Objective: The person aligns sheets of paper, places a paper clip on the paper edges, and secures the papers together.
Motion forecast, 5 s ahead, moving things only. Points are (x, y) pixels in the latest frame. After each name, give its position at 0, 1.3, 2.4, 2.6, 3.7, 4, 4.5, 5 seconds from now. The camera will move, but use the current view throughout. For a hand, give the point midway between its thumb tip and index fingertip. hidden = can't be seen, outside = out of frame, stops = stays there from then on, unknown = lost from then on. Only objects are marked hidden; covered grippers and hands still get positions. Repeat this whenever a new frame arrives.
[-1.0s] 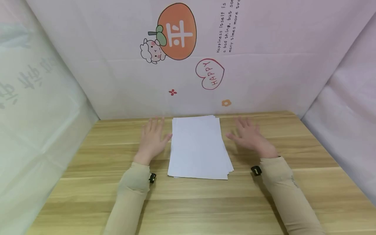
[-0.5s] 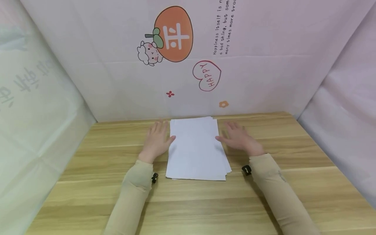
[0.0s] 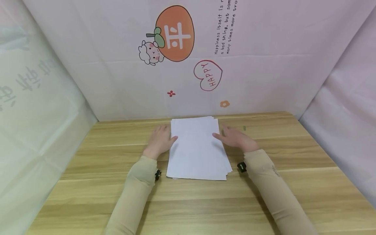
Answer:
left hand: (177, 130) (180, 138) (179, 136) stops

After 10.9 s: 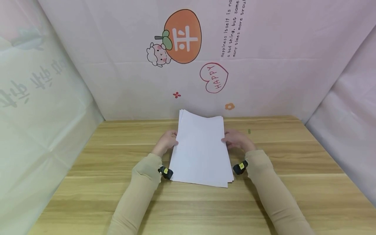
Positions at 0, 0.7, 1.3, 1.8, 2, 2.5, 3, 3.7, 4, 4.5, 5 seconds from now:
stack of white paper sheets: (201, 149) (201, 144) (201, 142) (200, 140) (200, 140) (201, 134) (202, 131) (201, 127) (201, 123) (201, 120) (202, 117)
left hand: (181, 140) (180, 140) (180, 136) (180, 133) (180, 131) (183, 130) (183, 127) (182, 125) (183, 123) (183, 120) (184, 118)
right hand: (224, 138) (225, 135) (226, 132) (226, 129) (226, 127) (228, 124) (229, 121) (228, 117) (229, 114) (231, 110) (231, 110)

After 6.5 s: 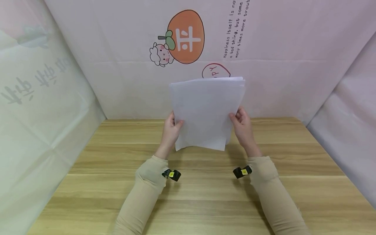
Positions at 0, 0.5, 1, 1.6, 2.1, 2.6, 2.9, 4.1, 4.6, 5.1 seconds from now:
right hand: (234, 109) (233, 108) (233, 108) (232, 111) (230, 115) (229, 117) (229, 116) (230, 115) (230, 114) (232, 110)

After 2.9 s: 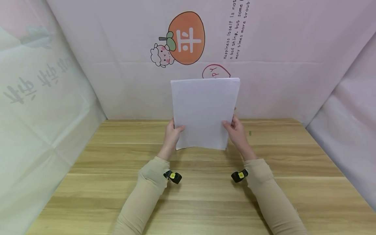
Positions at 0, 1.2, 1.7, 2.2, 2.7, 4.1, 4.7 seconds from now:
left hand: (187, 122) (185, 120) (186, 120) (186, 114) (184, 111) (183, 110) (181, 108)
right hand: (229, 117) (230, 116) (230, 115) (232, 110) (232, 106) (233, 106) (236, 104)

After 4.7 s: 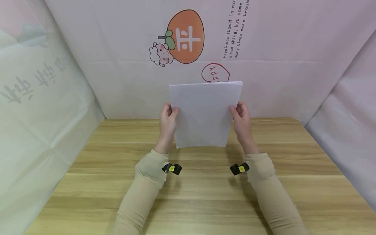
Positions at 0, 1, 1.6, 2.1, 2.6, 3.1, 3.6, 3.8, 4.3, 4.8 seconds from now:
left hand: (181, 107) (181, 101) (180, 100) (181, 103) (180, 99) (180, 94) stops
right hand: (235, 103) (236, 95) (238, 94) (237, 96) (239, 93) (241, 87) (242, 87) stops

